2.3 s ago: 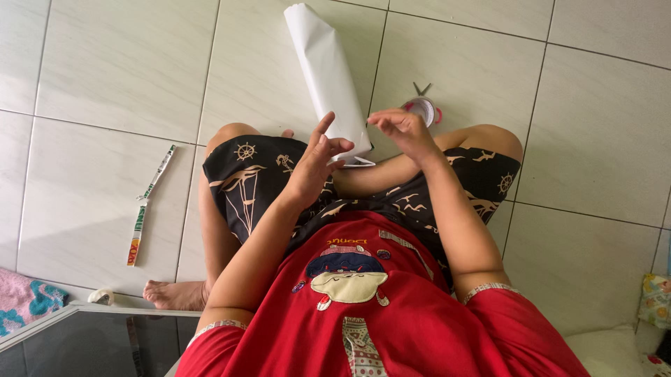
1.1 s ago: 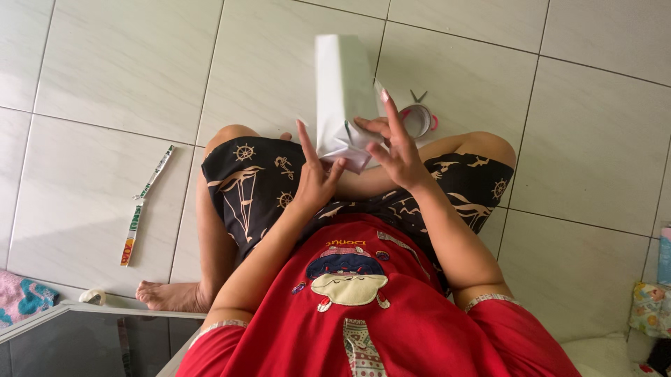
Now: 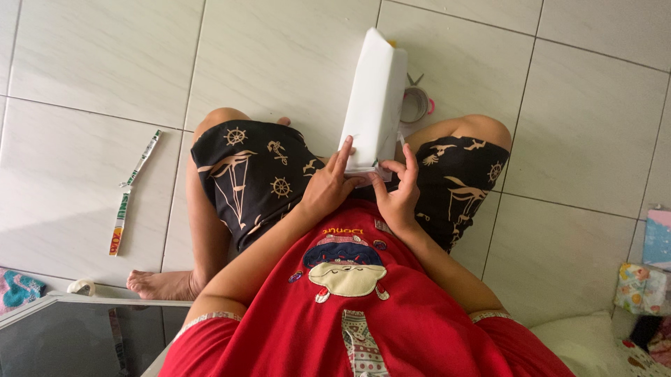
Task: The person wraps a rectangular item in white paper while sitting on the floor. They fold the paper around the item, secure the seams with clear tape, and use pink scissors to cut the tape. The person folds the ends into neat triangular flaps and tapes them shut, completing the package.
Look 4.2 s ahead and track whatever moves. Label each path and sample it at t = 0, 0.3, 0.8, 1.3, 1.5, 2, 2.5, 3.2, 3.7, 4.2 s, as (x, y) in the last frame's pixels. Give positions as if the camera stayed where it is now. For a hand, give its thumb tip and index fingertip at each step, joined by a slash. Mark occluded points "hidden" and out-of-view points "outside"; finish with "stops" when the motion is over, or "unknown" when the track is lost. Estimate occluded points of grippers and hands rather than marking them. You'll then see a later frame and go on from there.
box wrapped in white paper: (373, 105) (377, 99) (373, 98) stops
strip of clear tape: (402, 138) (406, 149) (402, 145) (427, 140) (422, 138) (427, 133) (381, 160) (372, 162) (386, 161) (384, 160)
left hand: (361, 182)/(345, 136) (365, 179)/(360, 140) (372, 184)/(375, 151) (371, 173)/(377, 143) (373, 170)/(375, 135) (379, 170)/(368, 125) stops
right hand: (371, 174)/(406, 147) (383, 174)/(410, 155) (382, 180)/(410, 152) (393, 167)/(432, 146) (394, 163)/(426, 140) (397, 160)/(430, 136) (391, 161)/(392, 155) (383, 166)/(385, 163) (402, 166)/(405, 162) (400, 161)/(403, 159)

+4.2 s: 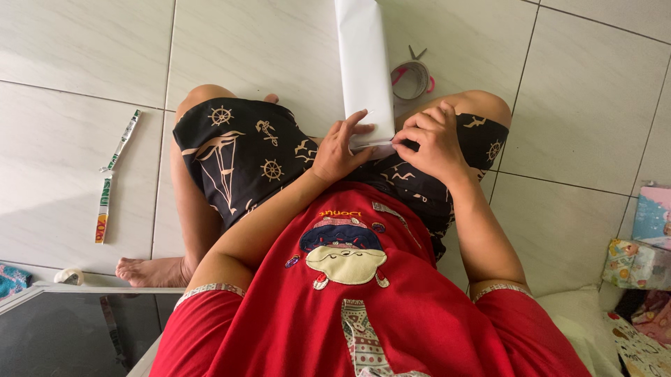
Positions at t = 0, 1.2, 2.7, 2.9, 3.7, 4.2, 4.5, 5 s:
box wrapped in white paper: (365, 73) (364, 74) (356, 73) (352, 88) (332, 82) stops
strip of clear tape: hidden (397, 108) (401, 74) (407, 37) (353, 126) (347, 117) stops
left hand: (371, 150)/(363, 110) (371, 151)/(362, 110) (365, 140)/(337, 100) (339, 138)/(324, 115) (329, 129)/(309, 104) (329, 127)/(309, 103) (330, 126)/(310, 103) (342, 132)/(306, 106)
right hand: (396, 145)/(400, 143) (394, 116)/(397, 105) (362, 135)/(408, 73) (356, 124)/(422, 53) (361, 120)/(359, 115) (354, 121)/(353, 113) (351, 117)/(351, 109) (345, 119)/(351, 106)

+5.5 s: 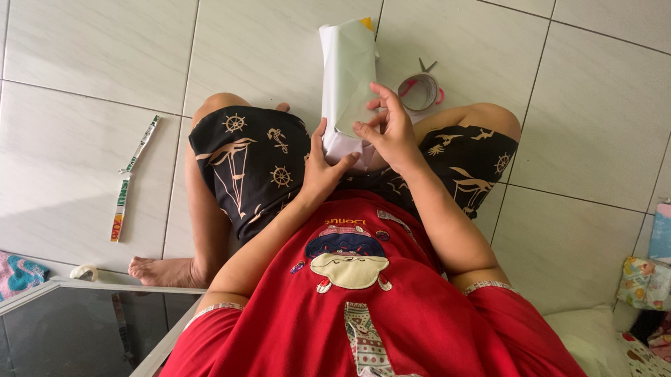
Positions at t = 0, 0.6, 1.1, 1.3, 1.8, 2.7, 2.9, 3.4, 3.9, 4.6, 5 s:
box wrapped in white paper: (349, 91) (350, 93) (349, 91) (348, 89) (353, 73) (356, 65) (352, 66) (352, 50) stops
roll of clear tape: (418, 91) (418, 91) (418, 91) (418, 91) (418, 91) (412, 87) (413, 80) (383, 112) (370, 121) (349, 127) (356, 134)
left hand: (356, 156)/(321, 119) (355, 153)/(319, 117) (350, 151)/(317, 115) (349, 147)/(317, 111) (342, 135)/(328, 100) (349, 154)/(342, 128) (347, 148)/(340, 129) (372, 140)/(362, 95) (362, 125)/(360, 118) (324, 102)/(320, 102) (331, 104)/(329, 106)
right hand: (356, 128)/(370, 88) (359, 124)/(366, 91) (351, 144)/(364, 92) (352, 140)/(362, 94) (394, 136)/(403, 89) (397, 98)/(397, 102) (400, 93)/(399, 94) (394, 135)/(396, 131) (382, 144)/(384, 133) (402, 74)/(411, 73) (400, 89)/(414, 75)

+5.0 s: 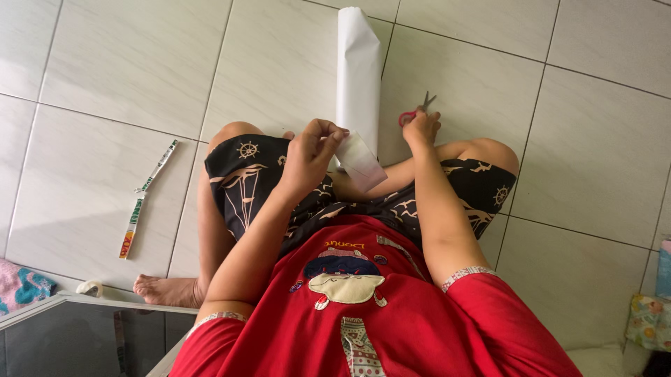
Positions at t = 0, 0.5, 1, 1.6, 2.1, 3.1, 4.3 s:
roll of clear tape: (361, 163) (360, 195) (376, 200) (357, 208) (357, 226) stops
pink scissors: (418, 111) (410, 107) (398, 164) (373, 188) (398, 223) (396, 209) (388, 211)
left hand: (338, 134)/(337, 135) (354, 159)/(351, 162) (365, 163)/(363, 167) (358, 169)/(353, 166) (356, 205)/(362, 191) (366, 192)/(364, 191) (366, 192)/(365, 189)
right hand: (404, 119)/(418, 107) (409, 118)/(428, 92) (375, 177)/(379, 159) (360, 192)/(367, 173) (414, 237)/(393, 197) (409, 224)/(397, 201) (396, 227)/(400, 207)

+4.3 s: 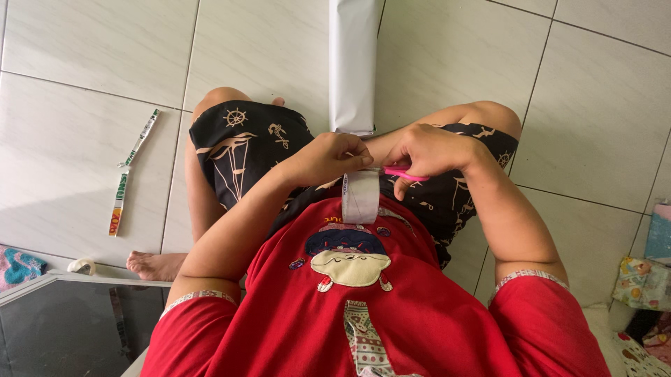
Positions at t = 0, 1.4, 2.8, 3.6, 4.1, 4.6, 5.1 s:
roll of clear tape: (361, 197) (365, 184) (360, 198) (360, 198) (361, 199) (358, 196) (346, 187)
pink scissors: (396, 173) (389, 182) (402, 175) (400, 173) (394, 172) (433, 115) (413, 79)
strip of clear tape: hidden (374, 121) (358, 103) (358, 99) (363, 100) (352, 97) hidden
left hand: (366, 161)/(365, 159) (355, 158)/(364, 125) (358, 160)/(357, 106) (363, 160)/(357, 102) (366, 159)/(361, 104) (366, 184)/(352, 99) (349, 189)/(327, 110)
right hand: (398, 197)/(401, 177) (365, 191)/(363, 176) (409, 205)/(395, 180) (412, 203)/(393, 170) (401, 198)/(407, 173) (436, 145)/(429, 84) (431, 78)/(440, 67)

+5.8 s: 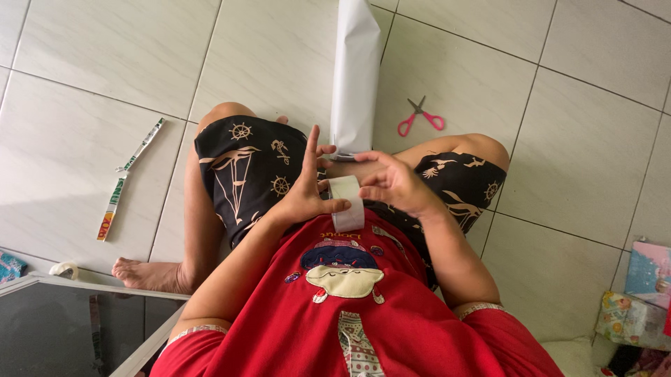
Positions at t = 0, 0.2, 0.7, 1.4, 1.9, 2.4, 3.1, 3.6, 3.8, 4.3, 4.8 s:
box wrapped in white paper: (355, 78) (355, 78) (355, 78) (355, 78) (373, 77) (416, 142) (426, 151) (430, 135) (438, 131) (429, 134) (427, 134)
roll of clear tape: (346, 203) (355, 171) (427, 113) (468, 109) stops
strip of clear tape: hidden hidden hidden (389, 106) (408, 95) (464, 137) (454, 159) (458, 162) (458, 162) (428, 186) (415, 190)
left hand: (346, 208)/(313, 129) (344, 179)/(294, 119) (290, 122)/(304, 99) (336, 150)/(298, 98) (353, 136)/(319, 88) (375, 180)/(329, 128) (392, 194)/(361, 141) (403, 195)/(380, 140) (399, 201)/(383, 142) (402, 196)/(399, 149) (401, 195)/(398, 150)
right hand: (358, 201)/(355, 162) (359, 182)/(375, 127) (391, 123)/(398, 103) (390, 111)/(396, 106) (364, 142)/(409, 104) (394, 185)/(458, 155) (423, 190)/(455, 170) (427, 192)/(459, 173) (432, 190)/(461, 171) (432, 194)/(434, 192) (424, 192)/(429, 188)

